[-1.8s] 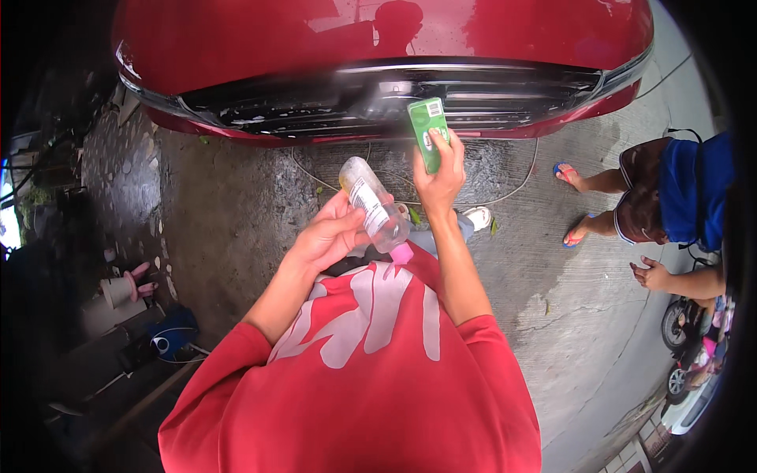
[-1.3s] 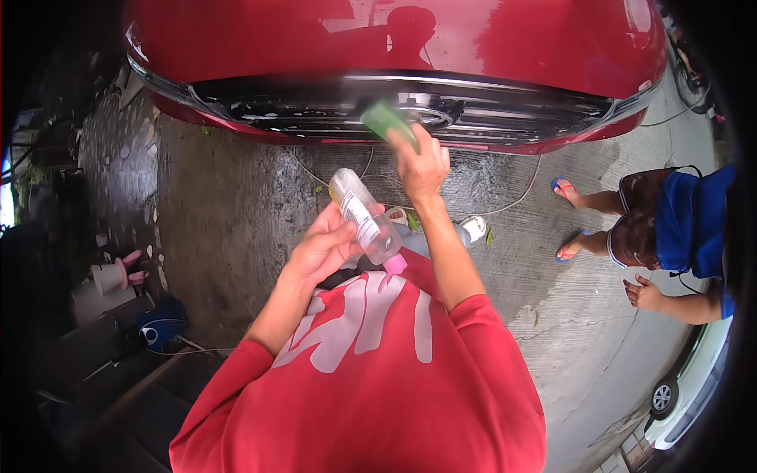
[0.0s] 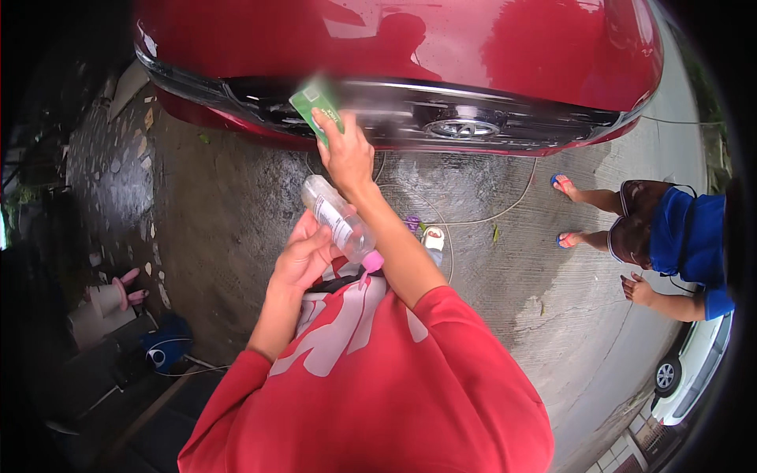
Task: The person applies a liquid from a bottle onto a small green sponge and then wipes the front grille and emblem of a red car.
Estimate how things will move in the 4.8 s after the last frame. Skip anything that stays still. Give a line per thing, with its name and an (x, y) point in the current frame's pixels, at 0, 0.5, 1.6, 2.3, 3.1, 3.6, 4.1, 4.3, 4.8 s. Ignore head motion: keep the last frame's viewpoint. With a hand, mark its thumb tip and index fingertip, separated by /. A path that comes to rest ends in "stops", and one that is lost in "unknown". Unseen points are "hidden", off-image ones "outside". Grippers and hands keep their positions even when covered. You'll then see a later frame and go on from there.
green and black sponge: (317, 111) (360, 123) (287, 127) (360, 104) (272, 92) (381, 115) (453, 117) (348, 147) (308, 204)
clear bottle with pink cap: (339, 221) (286, 204) (285, 208) (253, 210) (258, 202) (266, 203) (271, 201) (272, 167) (247, 144)
left hand: (324, 227)/(333, 191) (268, 206)/(285, 183) (265, 209)/(287, 181) (236, 217)/(255, 181) (242, 212)/(264, 174) (251, 209)/(272, 171) (254, 207)/(275, 173) (259, 171)/(269, 151) (254, 156)/(234, 125)
right hand: (334, 137)/(336, 109) (356, 140)/(371, 117) (299, 149)/(305, 122) (330, 122)/(341, 93) (294, 118)/(271, 91) (367, 135)/(375, 108) (421, 127)/(448, 115) (349, 161)/(369, 140) (332, 191)/(304, 182)

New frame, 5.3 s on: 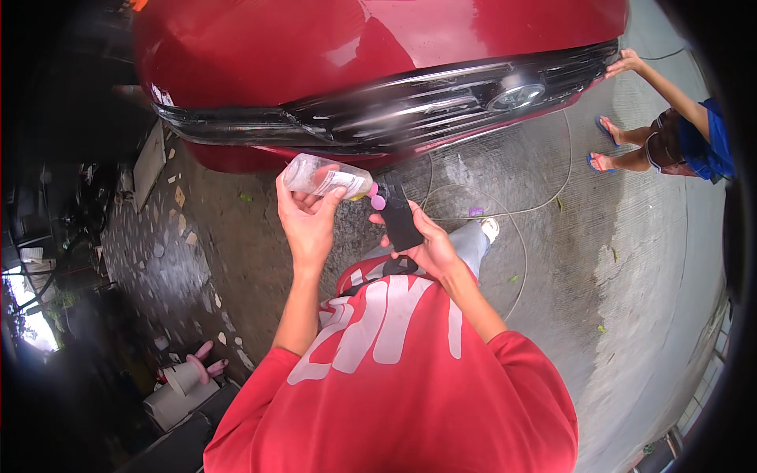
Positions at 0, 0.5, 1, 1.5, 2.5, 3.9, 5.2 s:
green and black sponge: (399, 219) (468, 142) (384, 151) (387, 149) (578, 99) (576, 92) (502, 125)
clear bottle with pink cap: (330, 179) (333, 211) (352, 217) (357, 218) (429, 206) (501, 202) (497, 224)
left hand: (341, 186)/(306, 160) (324, 210)/(332, 206) (339, 217)/(346, 213) (348, 220)/(354, 209) (426, 206)/(423, 193) (507, 197)/(490, 190) (501, 222)/(487, 216)
right hand: (419, 205)/(392, 199) (443, 154)/(458, 141) (391, 168)/(393, 144) (400, 166)/(404, 144) (561, 106)/(574, 97) (571, 92)/(582, 87) (503, 139)/(509, 117)

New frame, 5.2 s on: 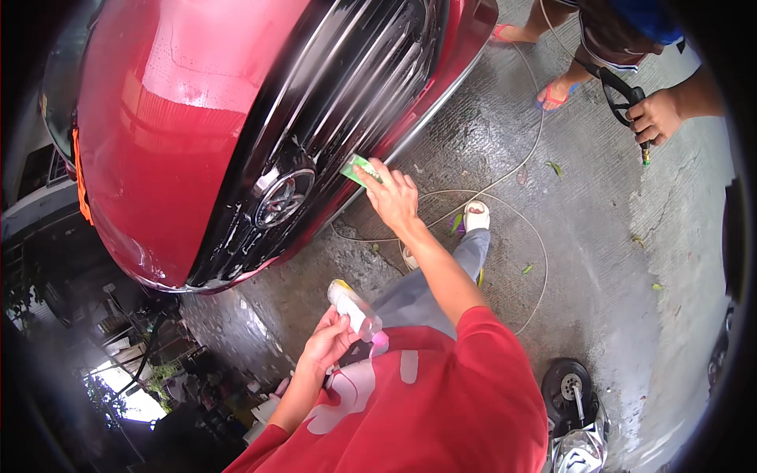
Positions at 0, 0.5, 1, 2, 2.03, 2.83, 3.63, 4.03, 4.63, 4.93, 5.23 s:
green and black sponge: (363, 173) (357, 181) (353, 192) (325, 225) (316, 234) (358, 200) (358, 202) (342, 214) (307, 239) (312, 242) (388, 174)
clear bottle with pink cap: (355, 312) (351, 319) (416, 330) (396, 365) (397, 371) (379, 351) (167, 415) (211, 374) (279, 351) (294, 345) (291, 344)
left hand: (344, 318)/(353, 301) (338, 320)/(346, 280) (401, 329)/(414, 287) (378, 366)/(400, 321) (381, 370)/(403, 324) (362, 354)/(384, 310) (167, 424)/(169, 419) (205, 377)/(209, 369) (271, 356)/(276, 349) (284, 349)/(289, 341) (280, 348)/(284, 337)
right hand: (377, 183)/(364, 160) (353, 195)/(357, 176) (341, 209)/(347, 192) (318, 237)/(320, 222) (310, 242)/(312, 227) (363, 215)/(360, 195) (347, 218)/(366, 199) (334, 225)/(346, 211) (317, 248)/(315, 235) (325, 256)/(325, 240) (380, 199)/(406, 185)

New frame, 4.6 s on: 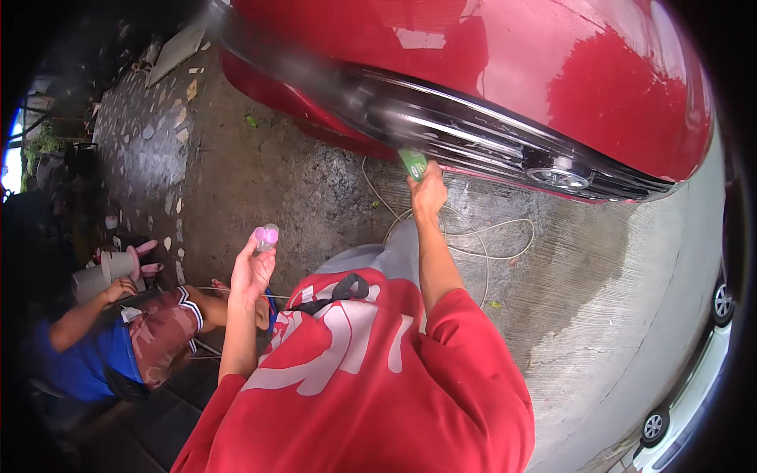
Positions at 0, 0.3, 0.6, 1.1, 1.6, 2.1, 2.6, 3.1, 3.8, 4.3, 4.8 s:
green and black sponge: (414, 163) (413, 170) (522, 200) (451, 173) (447, 188) (516, 185) (579, 200) (524, 188) (611, 202) (588, 207) (657, 212)
clear bottle with pink cap: (267, 236) (293, 243) (294, 240) (327, 240) (377, 224) (431, 235) (481, 243) (472, 259) (468, 262) (505, 282) (506, 286)
left hand: (254, 236)/(261, 230) (280, 240)/(284, 232) (282, 237)/(287, 225) (319, 228)/(325, 214) (380, 215)/(385, 201) (446, 221)/(438, 207) (495, 233)/(482, 217) (487, 251)/(471, 230) (480, 255)/(468, 236) (514, 277)/(504, 257) (511, 277)/(505, 256)
right hand: (411, 177)/(428, 169) (409, 191)/(428, 181) (499, 205)/(520, 216) (439, 181)/(466, 174) (430, 188)/(454, 192) (525, 190)/(519, 176) (565, 207)/(582, 204) (513, 199)/(527, 185) (600, 206)/(610, 204) (580, 220)/(592, 210) (649, 214)/(659, 214)

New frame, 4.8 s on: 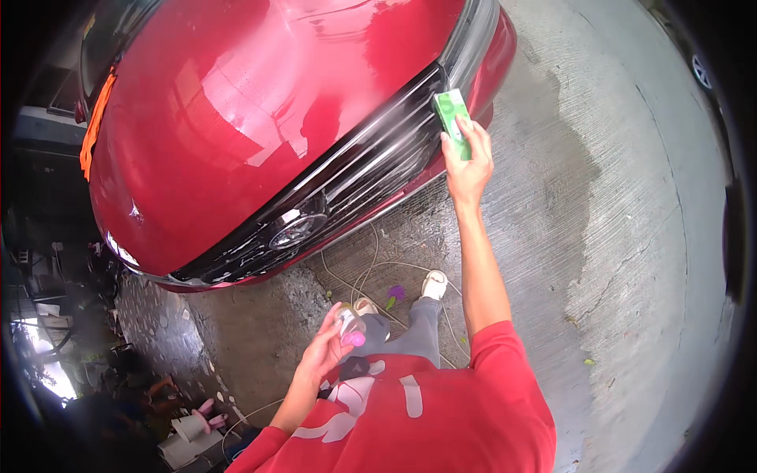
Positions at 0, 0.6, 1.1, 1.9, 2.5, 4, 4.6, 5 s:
green and black sponge: (454, 122) (386, 147) (437, 102) (237, 253) (215, 271) (246, 268) (243, 265) (227, 267)
clear bottle with pink cap: (350, 325) (363, 319) (361, 319) (278, 327) (240, 343) (260, 333) (290, 345) (300, 349)
left hand: (337, 319)/(341, 301) (349, 315)/(352, 297) (347, 316)/(350, 296) (263, 327)/(270, 310) (228, 346)/(234, 331) (248, 337)/(254, 320) (278, 353)/(281, 339) (290, 358)/(292, 344)
right hand: (446, 136)/(460, 118) (391, 151)/(399, 131) (405, 131)/(410, 112) (247, 265)/(234, 248) (223, 281)/(207, 269) (255, 280)/(242, 266) (262, 267)/(244, 267) (240, 264)/(228, 268)

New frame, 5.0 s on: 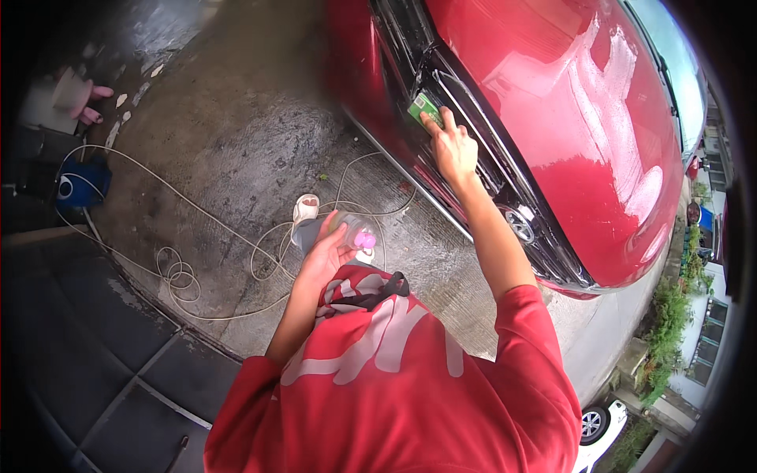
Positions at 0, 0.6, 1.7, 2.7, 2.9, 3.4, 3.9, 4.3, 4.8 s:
green and black sponge: (427, 114) (419, 56) outside (272, 30) outside outside outside outside outside
clear bottle with pink cap: (352, 232) (296, 162) (253, 15) outside outside outside outside outside outside
left hand: (339, 227)/(337, 211) (282, 154)/(287, 144) outside/(262, 6) outside outside outside outside outside outside
right hand: (441, 136)/(424, 115) (408, 75)/(418, 53) outside (270, 23)/(288, 39) outside outside outside outside outside/(356, 0)

